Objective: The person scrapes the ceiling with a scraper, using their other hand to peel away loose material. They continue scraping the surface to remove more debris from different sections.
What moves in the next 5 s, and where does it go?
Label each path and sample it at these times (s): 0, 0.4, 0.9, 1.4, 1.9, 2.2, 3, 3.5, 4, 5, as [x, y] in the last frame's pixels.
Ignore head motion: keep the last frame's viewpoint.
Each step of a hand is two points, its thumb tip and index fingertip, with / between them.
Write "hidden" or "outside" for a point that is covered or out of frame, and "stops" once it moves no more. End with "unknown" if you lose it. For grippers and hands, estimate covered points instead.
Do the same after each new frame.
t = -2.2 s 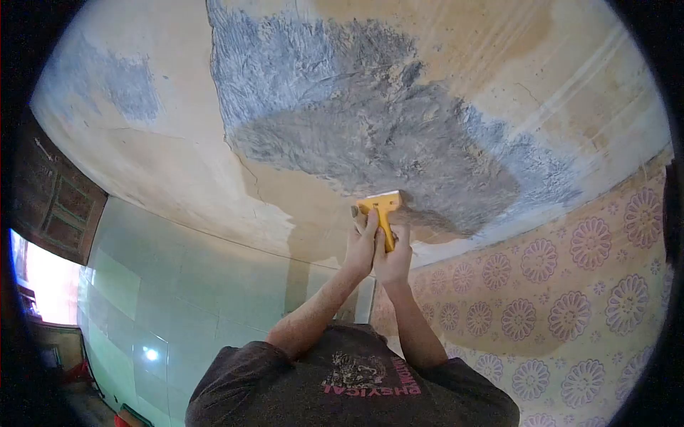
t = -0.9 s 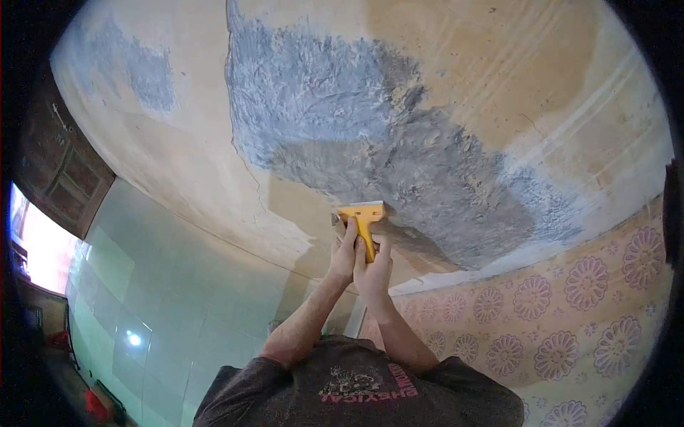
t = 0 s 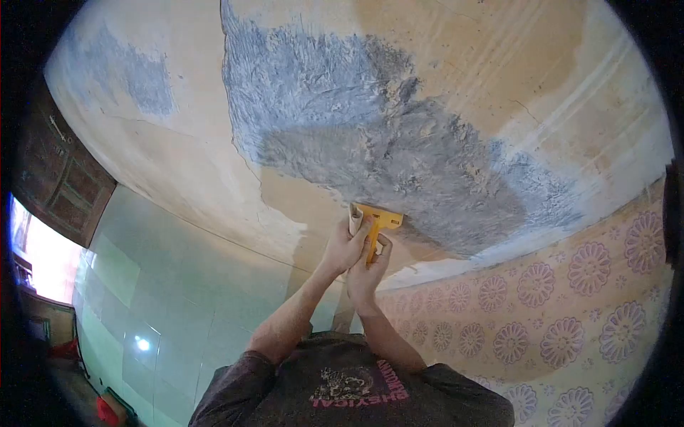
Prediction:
yellow scraper: [376, 224] [374, 227] [381, 217] [381, 225] [385, 224] [378, 225] [371, 222] [377, 221] [386, 223] [392, 212]
left hand: [367, 219]/[367, 223] [366, 225]/[364, 227] [370, 220]/[382, 220] [368, 223]/[373, 220] [374, 223]/[383, 223] [366, 221]/[372, 222] [359, 220]/[358, 225] [364, 218]/[369, 213] [373, 220]/[379, 219] [379, 205]/[383, 203]
right hand: [367, 240]/[370, 236] [362, 242]/[365, 235] [380, 234]/[391, 222] [373, 240]/[381, 228] [381, 236]/[390, 227] [372, 239]/[374, 227] [365, 234]/[361, 222] [372, 231]/[378, 222] [382, 236]/[384, 226] [384, 224]/[384, 215]

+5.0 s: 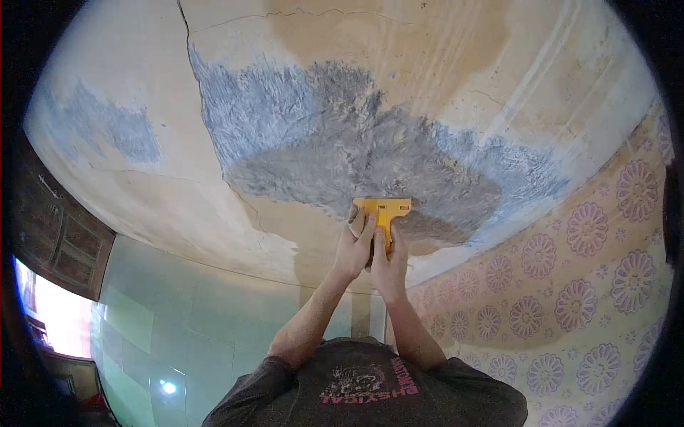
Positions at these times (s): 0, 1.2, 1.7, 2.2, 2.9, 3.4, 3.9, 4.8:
yellow scraper: [384, 217] [366, 202] [364, 302] [364, 355] [324, 368] [344, 355] [357, 295] [391, 215]
folded piece of sandpaper: [356, 218] [334, 201] [334, 302] [310, 340] [277, 358] [255, 345] [264, 328] [243, 301]
left hand: [370, 212]/[374, 210] [346, 198]/[351, 198] [348, 301]/[350, 309] [337, 344]/[336, 337] [294, 363]/[292, 361] [271, 349]/[270, 351] [281, 332]/[282, 340] [257, 293]/[266, 304]
right hand: [378, 230]/[377, 221] [361, 218]/[353, 214] [358, 318]/[350, 311] [356, 364]/[353, 360] [331, 382]/[335, 368] [347, 373]/[351, 359] [360, 315]/[363, 305] [383, 225]/[388, 220]

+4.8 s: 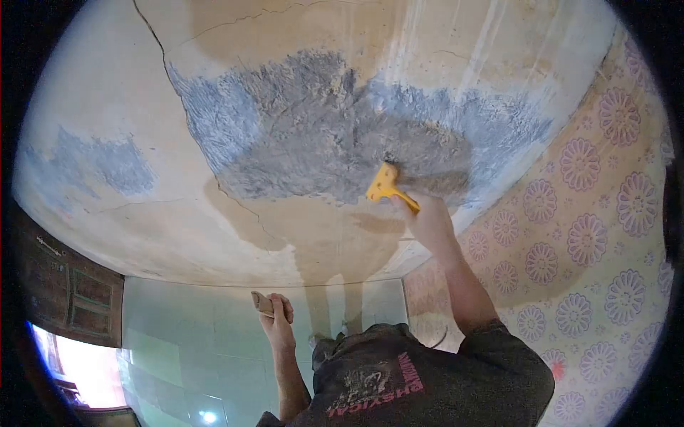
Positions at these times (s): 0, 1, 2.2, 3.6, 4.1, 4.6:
yellow scraper: [388, 188] [319, 156] [319, 213] [368, 215] [354, 208] [341, 208]
folded piece of sandpaper: [262, 304] [197, 210] [189, 212] [354, 228] [348, 225] [337, 227]
left hand: [274, 293]/[285, 303] [201, 199]/[185, 173] [197, 201]/[185, 175] [363, 221]/[374, 224] [356, 215]/[365, 216] [341, 216]/[351, 213]
right hand: [382, 198]/[386, 194] [331, 173]/[341, 176] [319, 221]/[318, 242] [381, 222]/[377, 237] [368, 212]/[371, 225] [356, 214]/[354, 230]

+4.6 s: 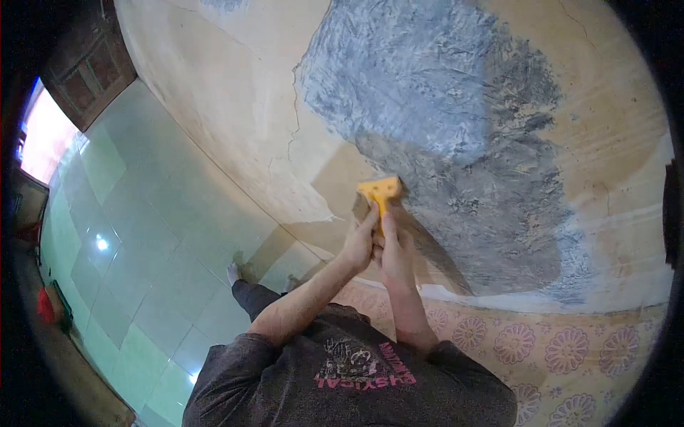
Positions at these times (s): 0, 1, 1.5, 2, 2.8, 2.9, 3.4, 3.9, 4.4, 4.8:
yellow scraper: [381, 197] [378, 193] [388, 210] [395, 215] [389, 211] [392, 213] [386, 210] [385, 207] [384, 203] [379, 200]
folded piece of sandpaper: [360, 208] [356, 201] [368, 215] [372, 218] [366, 215] [370, 219] [365, 211] [362, 208] [362, 207] [358, 204]
left hand: [374, 204]/[383, 209] [370, 203]/[380, 208] [376, 209]/[386, 221] [385, 216]/[391, 224] [380, 218]/[388, 218] [381, 216]/[388, 219] [378, 213]/[387, 218] [377, 210]/[383, 214] [374, 206]/[382, 205] [371, 206]/[377, 204]
right hand: [390, 217]/[374, 228] [389, 215]/[372, 218] [394, 227]/[373, 229] [399, 232]/[382, 245] [395, 230]/[378, 236] [397, 229]/[378, 236] [391, 228]/[373, 234] [387, 224]/[367, 232] stops

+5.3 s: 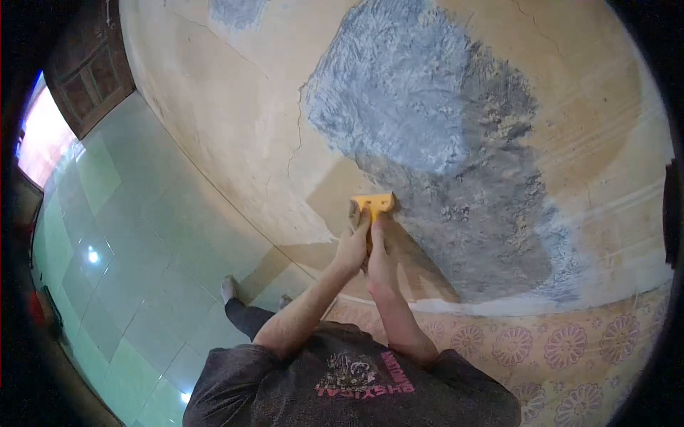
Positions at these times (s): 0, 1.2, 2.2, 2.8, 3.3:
yellow scraper: [374, 208] [353, 216] [372, 213] [345, 194] [350, 202]
folded piece of sandpaper: [354, 213] [330, 210] [346, 213] [326, 188] [325, 193]
left hand: [364, 212]/[370, 212] [343, 214]/[343, 223] [361, 217]/[373, 225] [338, 192]/[329, 197] [339, 200]/[343, 200]
right hand: [379, 225]/[362, 229] [350, 223]/[331, 221] [368, 228]/[370, 231] [338, 202]/[320, 197] [350, 208]/[339, 213]

